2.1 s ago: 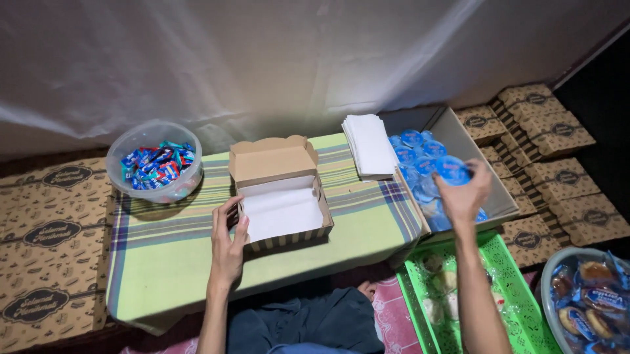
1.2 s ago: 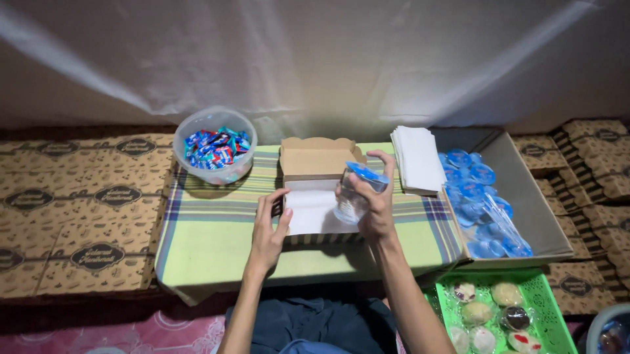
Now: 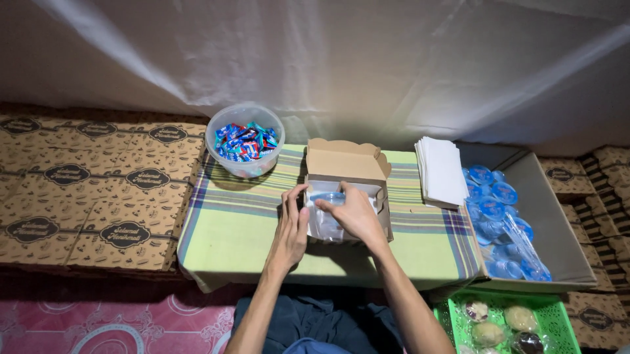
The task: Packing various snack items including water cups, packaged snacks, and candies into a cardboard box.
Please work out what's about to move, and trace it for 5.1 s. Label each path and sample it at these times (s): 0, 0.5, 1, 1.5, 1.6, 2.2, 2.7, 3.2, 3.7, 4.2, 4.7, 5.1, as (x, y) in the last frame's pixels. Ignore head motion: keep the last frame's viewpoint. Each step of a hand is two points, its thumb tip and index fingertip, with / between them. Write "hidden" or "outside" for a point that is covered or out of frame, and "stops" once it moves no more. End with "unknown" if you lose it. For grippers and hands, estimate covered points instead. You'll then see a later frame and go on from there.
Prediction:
water cup with blue lid: (327, 213) (315, 209) (315, 213) stops
wrapped cupcake with purple topping: (475, 312) (475, 312) (475, 312) (475, 312) (475, 312) (475, 312) (475, 312) (486, 314) (505, 301) (375, 219) (357, 231) (360, 230)
left hand: (302, 207)/(309, 185) (303, 208)/(311, 189) (304, 208)/(316, 194) (306, 207)/(317, 195) (307, 207)/(316, 195) (312, 210)/(314, 196) (315, 211)/(317, 196) (314, 211)/(315, 196) (313, 215)/(315, 199) (312, 211)/(318, 199) (312, 207)/(318, 196) (350, 234)/(346, 206)
right hand: (316, 203)/(335, 203) (305, 200)/(319, 198) (320, 197)/(324, 204) (380, 205)/(380, 199) (388, 211)/(386, 205) (519, 305)/(521, 295) (461, 317)/(498, 305) (476, 316)/(500, 309) (539, 322)/(492, 276) (380, 236)/(365, 206) (382, 237)/(351, 220) (381, 238)/(364, 221)

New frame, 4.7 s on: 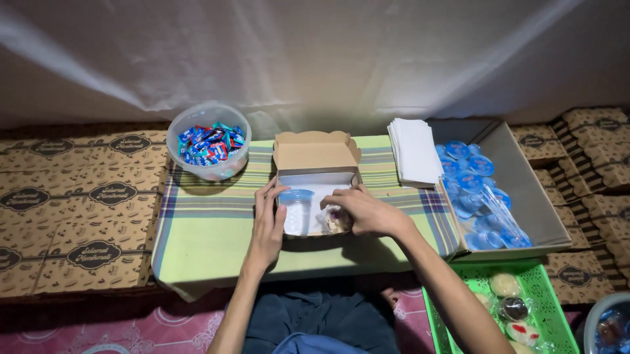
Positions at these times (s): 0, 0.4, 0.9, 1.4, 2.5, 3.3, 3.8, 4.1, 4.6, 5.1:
blue Susu Vanila bread packet: hidden hidden hidden hidden outside (504, 233) (402, 213) (396, 207) (364, 217) (390, 207)
left hand: (283, 202)/(290, 190) (325, 225)/(318, 197) (327, 241)/(335, 209) (323, 240)/(329, 206) (322, 236)/(324, 206) (328, 241)/(329, 208) (333, 243)/(332, 210) (332, 241)/(330, 206) stops
right hand: (360, 223)/(328, 209) (358, 225)/(339, 209) (365, 215)/(354, 201) (458, 254)/(457, 243) (617, 349)/outside (520, 248)/(524, 232) (404, 239)/(421, 203) (383, 233)/(402, 194) (384, 226)/(374, 210) (404, 218)/(426, 192)

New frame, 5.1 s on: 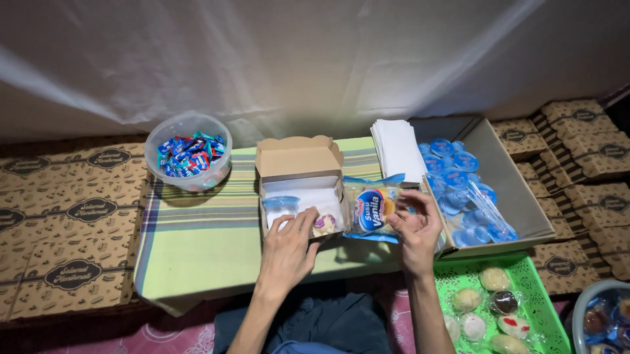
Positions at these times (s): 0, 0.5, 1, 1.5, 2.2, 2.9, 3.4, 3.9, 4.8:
blue Susu Vanila bread packet: (372, 208) (351, 180) (333, 177) (313, 188) (319, 192) (314, 196) (318, 194) stops
left hand: (313, 244)/(310, 210) (313, 245)/(312, 210) (312, 243)/(312, 212) (315, 243)/(318, 214) (314, 243)/(317, 213) (315, 245)/(316, 213) (315, 241)/(313, 209) (314, 243)/(313, 211) (319, 189)/(293, 199)
right hand: (386, 219)/(406, 192) (350, 200)/(365, 163) (338, 190)/(353, 175) (327, 197)/(335, 193) (334, 201)/(336, 197) (326, 207)/(314, 187) (332, 199)/(313, 183) (335, 203)/(327, 190) (363, 193)/(351, 191)

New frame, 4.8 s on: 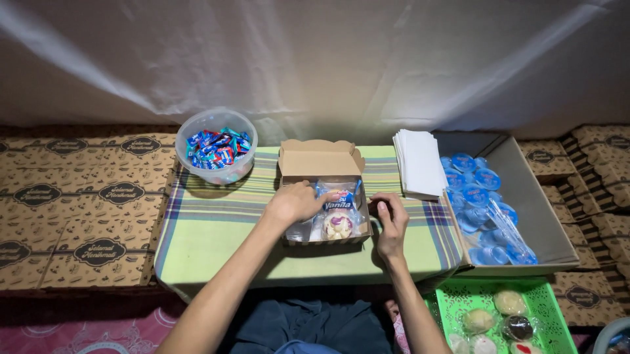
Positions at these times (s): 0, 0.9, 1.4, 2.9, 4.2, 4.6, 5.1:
thin wrapped straw: hidden hidden hidden (463, 192) (319, 183) (321, 187) (320, 195)
left hand: (336, 192)/(309, 200) (300, 196)/(300, 177) (286, 208)/(297, 194) (292, 206)/(299, 198) stops
right hand: (379, 200)/(368, 197) (378, 201)/(368, 203) (484, 194)/(479, 192) (467, 192)/(465, 191) (337, 197)/(329, 184) (334, 186)/(328, 180) (337, 190)/(321, 187)

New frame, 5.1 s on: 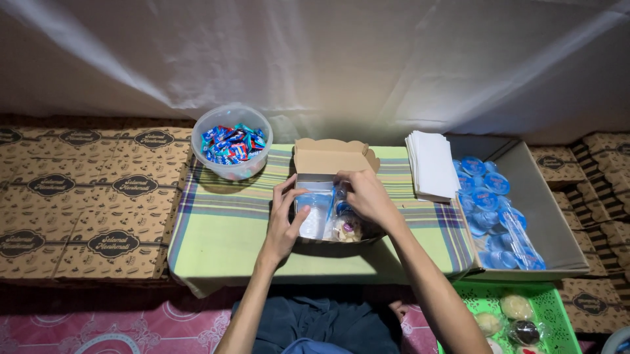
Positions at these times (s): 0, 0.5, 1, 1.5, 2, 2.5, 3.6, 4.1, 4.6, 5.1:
red wrapped candy: hidden hidden hidden hidden hidden (241, 132) (242, 111) (338, 176) (345, 194) (343, 204)
left hand: (310, 206)/(310, 196) (309, 205)/(311, 195) (308, 203)/(309, 192) (302, 200)/(301, 178) (239, 152)/(246, 146) (244, 147)/(243, 138) (252, 124)/(248, 117) (327, 180)/(346, 169) (336, 200)/(344, 193) (333, 203)/(342, 191)
right hand: (350, 189)/(334, 185) (358, 183)/(347, 180) (369, 213)/(349, 188) (366, 218)/(368, 181) (381, 209)/(373, 182) (378, 209)/(372, 182) stops

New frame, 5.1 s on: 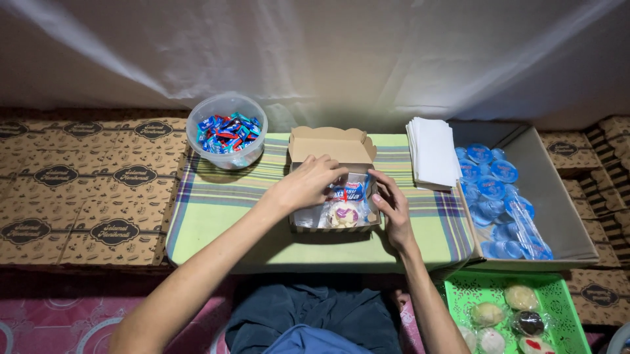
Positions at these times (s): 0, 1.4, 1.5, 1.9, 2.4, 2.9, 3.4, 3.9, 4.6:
left hand: (330, 192)/(339, 181) (291, 160)/(284, 143) (292, 151)/(287, 139) (287, 169)/(289, 148) (278, 180)/(289, 163) (304, 239)/(292, 205) (306, 231)/(291, 204) (304, 230)/(288, 203) (301, 232)/(284, 200)
right hand: (371, 198)/(368, 169) (372, 190)/(369, 173) (371, 191)/(368, 172) (373, 192)/(371, 173) (374, 195)/(369, 173) (375, 203)/(374, 174) (382, 201)/(384, 179) (365, 225)/(373, 201) (370, 222)/(378, 200)

